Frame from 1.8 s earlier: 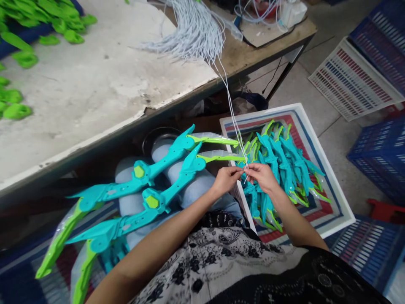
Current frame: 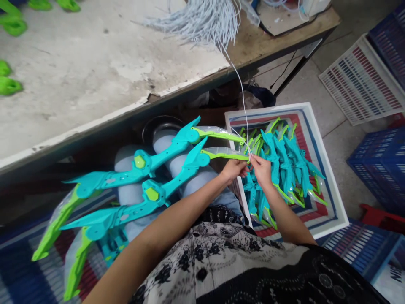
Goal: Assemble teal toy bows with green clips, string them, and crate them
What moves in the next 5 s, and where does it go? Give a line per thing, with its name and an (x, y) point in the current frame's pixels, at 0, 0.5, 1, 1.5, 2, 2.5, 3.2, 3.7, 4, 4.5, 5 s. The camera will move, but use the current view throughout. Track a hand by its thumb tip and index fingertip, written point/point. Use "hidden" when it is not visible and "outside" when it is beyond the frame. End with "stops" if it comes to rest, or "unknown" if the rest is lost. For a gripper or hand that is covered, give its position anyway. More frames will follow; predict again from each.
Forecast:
teal toy bow with green tips: (140, 162) (140, 162) (140, 162) (140, 162) (140, 162) (141, 162) (142, 160) (147, 158) (161, 155) (168, 144) (162, 147)
white bow string: (244, 101) (185, 212) (189, 206) (193, 201) stops
white bow string: (239, 135) (242, 133) (245, 132) (248, 129) (242, 132) (241, 134) (227, 141) (125, 158) (129, 174) (62, 195) (108, 171)
left hand: (246, 163)/(247, 168) (118, 255)/(115, 270) unknown
right hand: (252, 156)/(248, 154) (253, 165)/(250, 163) (258, 162)/(256, 162) (248, 133)/(247, 136) (242, 137)/(239, 140) (242, 137)/(242, 140) (243, 139)/(247, 116) (232, 124)/(232, 110) (143, 174)/(128, 171) (138, 160)/(131, 155) (135, 162)/(131, 157)

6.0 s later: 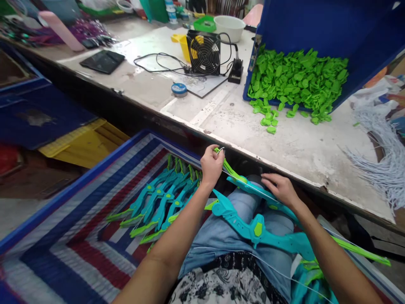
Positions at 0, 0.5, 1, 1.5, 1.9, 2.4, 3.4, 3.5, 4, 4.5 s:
teal toy bow with green tips: (273, 203) (271, 203) (267, 195) (279, 202) (280, 202) (284, 200) (287, 198) (280, 202) stops
white bow string: (253, 254) (253, 254) (253, 254) (253, 254) (253, 254) (253, 254) (253, 254) (253, 254) (249, 253) (245, 251)
white bow string: (285, 207) (297, 215) (306, 199) (307, 190) (308, 191) (310, 191) (305, 188) (300, 194) stops
left hand: (221, 150)/(219, 147) (219, 152)/(217, 149) (230, 141)/(232, 145) (229, 136)/(227, 139) (229, 135)/(226, 140) (235, 139)/(235, 139) (239, 134)/(242, 129) (230, 133)/(232, 125) (214, 239)/(213, 240) (200, 253)/(198, 257)
right hand: (261, 180)/(256, 177) (221, 150)/(221, 152) (240, 130)/(239, 133) (232, 135)/(230, 138) (230, 138)/(226, 133) (236, 135)/(234, 138) (252, 133)/(249, 134) (260, 138)/(257, 136) (229, 227)/(228, 210) (232, 227)/(230, 207)

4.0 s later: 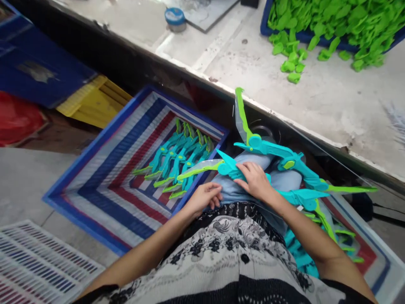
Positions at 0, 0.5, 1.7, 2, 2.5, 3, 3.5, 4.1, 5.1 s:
teal toy bow with green tips: (263, 182) (264, 184) (271, 182) (272, 181) (267, 185) (256, 195) (255, 194) (254, 194) (260, 194)
white bow string: (250, 203) (247, 204) (229, 204) (229, 201) (228, 201) (218, 213) (217, 201) hidden hidden
left hand: (221, 188)/(220, 189) (209, 198)/(207, 201) (178, 153)/(181, 154) (184, 148)/(187, 149) (193, 146)/(188, 141) (188, 150)/(188, 147) (198, 145)/(204, 144) (186, 138)/(188, 137) (189, 144)/(192, 143)
right hand: (235, 180)/(235, 166) (237, 182)/(236, 165) (246, 176)/(242, 162) (245, 176)/(242, 162) (245, 177)/(242, 164) (183, 145)/(183, 145) (208, 83)/(211, 90) (193, 141)/(192, 144) (190, 141)/(187, 143)

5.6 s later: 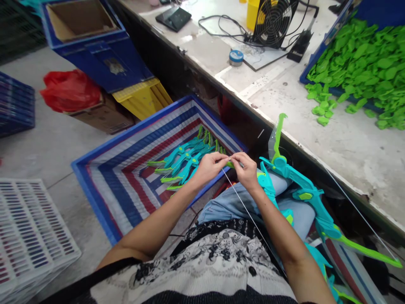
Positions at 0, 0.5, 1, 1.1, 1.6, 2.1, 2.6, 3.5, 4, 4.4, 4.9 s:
teal toy bow with green tips: (305, 194) (305, 194) (314, 195) (310, 194) (306, 199) (305, 198) (294, 194) (163, 151) (179, 153) (177, 150) (174, 145)
teal toy bow with green tips: (288, 219) (291, 223) (291, 222) (291, 222) (288, 221) (294, 199) (288, 197) (165, 158) (179, 157) (181, 156) (184, 155)
white bow string: (256, 226) (261, 232) (280, 240) (280, 240) (308, 215) (342, 196) (326, 187) (144, 143) (165, 142) hidden hidden
white bow string: (348, 198) (348, 198) (351, 200) (346, 196) (333, 188) (328, 189) (315, 182) (150, 149) (170, 148) (171, 145) (172, 141)
left hand: (230, 159)/(231, 163) (230, 163)/(232, 169) (230, 203)/(237, 200) (252, 217)/(264, 216) (278, 214)/(302, 217) (279, 193)/(291, 178) (276, 190)/(286, 184) (164, 160)/(161, 156) (178, 158)/(177, 156) unknown
right hand: (233, 158)/(229, 161) (232, 162)/(230, 164) (294, 184)/(307, 173) (293, 187)/(306, 175) (287, 193)/(292, 176) (325, 198)/(326, 189) (309, 207)/(308, 200) (215, 126)/(218, 116) stops

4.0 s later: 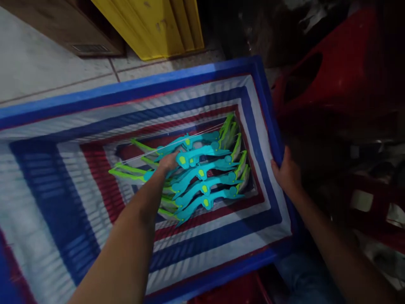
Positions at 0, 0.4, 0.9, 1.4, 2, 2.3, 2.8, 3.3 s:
teal toy bow with green tips: (185, 156) (184, 148) (182, 139) (185, 143) (187, 145) (187, 145) hidden hidden
teal toy bow with green tips: (183, 161) (187, 160) (192, 158) (192, 158) (192, 158) (192, 158) hidden hidden
white bow string: (174, 144) (177, 137) (181, 128) (179, 130) hidden hidden hidden hidden
right hand: (273, 160)/(285, 145) (273, 160)/(286, 146) (273, 160)/(286, 146) (272, 160)/(286, 145) (268, 172)/(284, 153) outside outside outside

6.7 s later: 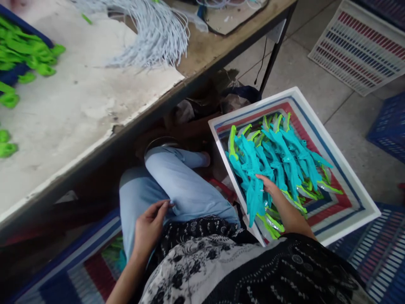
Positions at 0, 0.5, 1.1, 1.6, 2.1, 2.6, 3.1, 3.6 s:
teal toy bow with green tips: hidden (229, 168) hidden (121, 192) (123, 190) (126, 179) (120, 179) (123, 180)
pair of teal toy bows: hidden (250, 160) (138, 218) (125, 255) (167, 225) stops
small green clip: hidden hidden hidden hidden hidden hidden outside (124, 177)
left hand: (170, 201)/(171, 201) (229, 159)/(226, 157) unknown

